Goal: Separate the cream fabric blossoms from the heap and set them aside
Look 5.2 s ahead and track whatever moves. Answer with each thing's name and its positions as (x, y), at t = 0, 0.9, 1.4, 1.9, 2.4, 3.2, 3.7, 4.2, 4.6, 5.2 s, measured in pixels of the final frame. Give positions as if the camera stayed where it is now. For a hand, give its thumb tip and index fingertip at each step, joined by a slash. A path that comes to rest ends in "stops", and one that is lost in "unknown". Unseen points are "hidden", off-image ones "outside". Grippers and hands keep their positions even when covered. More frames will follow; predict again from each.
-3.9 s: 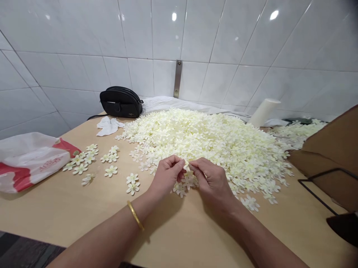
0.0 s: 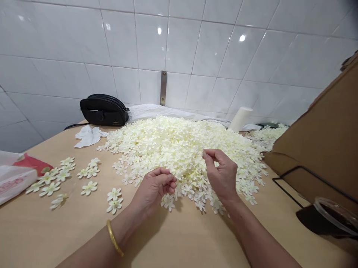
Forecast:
small cream fabric blossom: (175, 175) (174, 173) (176, 177) (175, 175) (183, 185) (172, 173) (174, 174) stops
left hand: (175, 177)/(170, 175) (174, 176)/(172, 177) (177, 178)/(174, 179) (175, 180)/(170, 178) (181, 189)/(177, 188) (174, 176)/(173, 177) (175, 177)/(174, 177) (176, 180)/(174, 178) (175, 181)/(171, 179) (172, 177)/(169, 180)
right hand: (206, 156)/(201, 156) (181, 175)/(176, 177) (183, 175)/(180, 180) (183, 172)/(180, 176) (200, 158)/(195, 153) (179, 178)/(169, 172) (180, 178)/(170, 173) (180, 179)/(172, 179) (178, 180)/(171, 185) (201, 156)/(196, 149)

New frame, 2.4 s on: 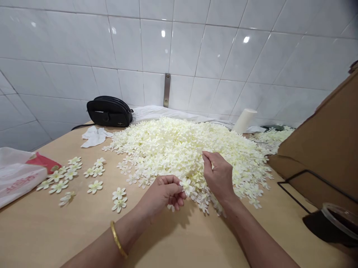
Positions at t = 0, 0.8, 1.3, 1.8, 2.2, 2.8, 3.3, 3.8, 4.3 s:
small cream fabric blossom: (187, 186) (176, 174) (178, 175) (177, 176) (177, 177) (179, 176) (176, 176) (176, 175) (179, 175)
left hand: (184, 190)/(181, 189) (178, 177)/(176, 178) (178, 178)/(178, 178) (180, 181)/(178, 179) (178, 181)/(175, 180) (176, 178)/(172, 180) (175, 173)/(171, 178) (177, 174)/(173, 180) (180, 178)/(176, 183)
right hand: (203, 159)/(198, 155) (182, 179)/(172, 173) (183, 179)/(174, 174) (184, 180)/(175, 180) (182, 181)/(175, 186) (205, 157)/(199, 151) (195, 166)/(188, 158) (181, 179)/(177, 184) (183, 176)/(177, 182)

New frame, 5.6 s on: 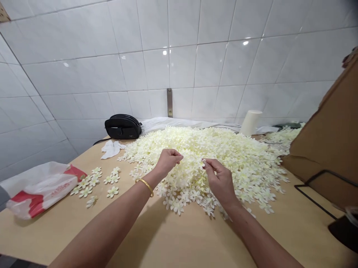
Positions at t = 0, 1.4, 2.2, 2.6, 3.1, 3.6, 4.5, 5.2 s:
small cream fabric blossom: hidden (180, 183) (185, 179) (181, 180) (182, 181) (185, 184) (191, 173) (212, 161)
left hand: (183, 156)/(180, 159) (182, 181)/(180, 186) (184, 182)/(183, 186) (185, 184)/(183, 186) (186, 185)/(186, 188) (185, 182)/(185, 189) (179, 184)/(180, 190) (189, 162)/(186, 166)
right hand: (206, 164)/(202, 164) (187, 187)/(179, 188) (188, 179)/(183, 182) (185, 182)/(176, 181) (190, 188)/(181, 188) (190, 185)/(183, 190) (195, 174)/(191, 177) (214, 161)/(209, 161)

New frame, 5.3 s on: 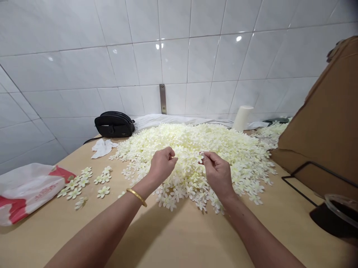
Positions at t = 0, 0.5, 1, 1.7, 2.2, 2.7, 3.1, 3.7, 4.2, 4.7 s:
small cream fabric blossom: (201, 157) (179, 171) (174, 171) (175, 175) (175, 174) (190, 165) (184, 166) (176, 168) (174, 173) (175, 174)
left hand: (178, 160)/(176, 163) (182, 178)/(182, 177) (177, 173)/(178, 177) (177, 175)/(177, 180) (176, 177)/(179, 178) (173, 174)/(172, 178) (173, 173)/(173, 178) (174, 173)/(173, 178) (177, 175)/(178, 180) (177, 177)/(177, 181)
right hand: (203, 157)/(199, 158) (184, 175)/(174, 173) (182, 177)/(170, 173) (182, 175)/(176, 177) (180, 177)/(173, 178) (191, 164)/(190, 166) (195, 162)/(190, 159) (183, 174)/(175, 168) (180, 176)/(172, 176) (180, 176)/(175, 180)

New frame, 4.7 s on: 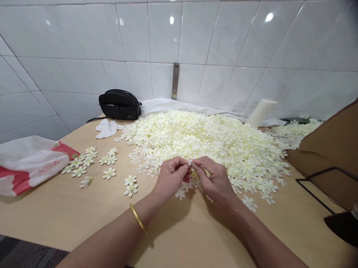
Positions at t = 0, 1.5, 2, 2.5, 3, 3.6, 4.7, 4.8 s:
left hand: (192, 166)/(192, 171) (200, 157)/(199, 162) (195, 159)/(199, 162) (196, 161)/(198, 164) (195, 159)/(197, 164) (195, 162)/(195, 163) (200, 164)/(198, 161) (200, 164)/(197, 163)
right hand: (196, 166)/(189, 170) (203, 166)/(194, 158) (202, 165)/(195, 160) (201, 166)/(193, 160) (201, 167)/(192, 160) (202, 163)/(194, 159) (199, 161)/(206, 174) (200, 161)/(207, 174)

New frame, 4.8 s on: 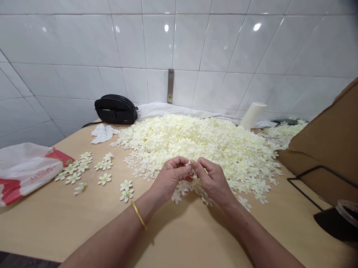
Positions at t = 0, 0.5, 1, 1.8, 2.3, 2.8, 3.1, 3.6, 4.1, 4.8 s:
cream fabric blossom: (126, 194) hidden hidden hidden (119, 200) (178, 245) (177, 240) (182, 241) (187, 241) (185, 251)
left hand: (193, 168)/(191, 166) (188, 150)/(184, 153) (184, 138)/(182, 139) (141, 202)/(143, 208) (119, 211)/(126, 198) (175, 267)/(185, 237) (168, 267)/(178, 233) outside/(209, 228) outside/(189, 247) outside
right hand: (193, 164)/(201, 176) (198, 162)/(201, 171) (217, 149)/(217, 160) (215, 155)/(212, 155) (163, 214)/(159, 213) (198, 256)/(187, 245) outside/(180, 235) (186, 260)/(175, 233) (202, 266)/(183, 237) outside/(187, 257)

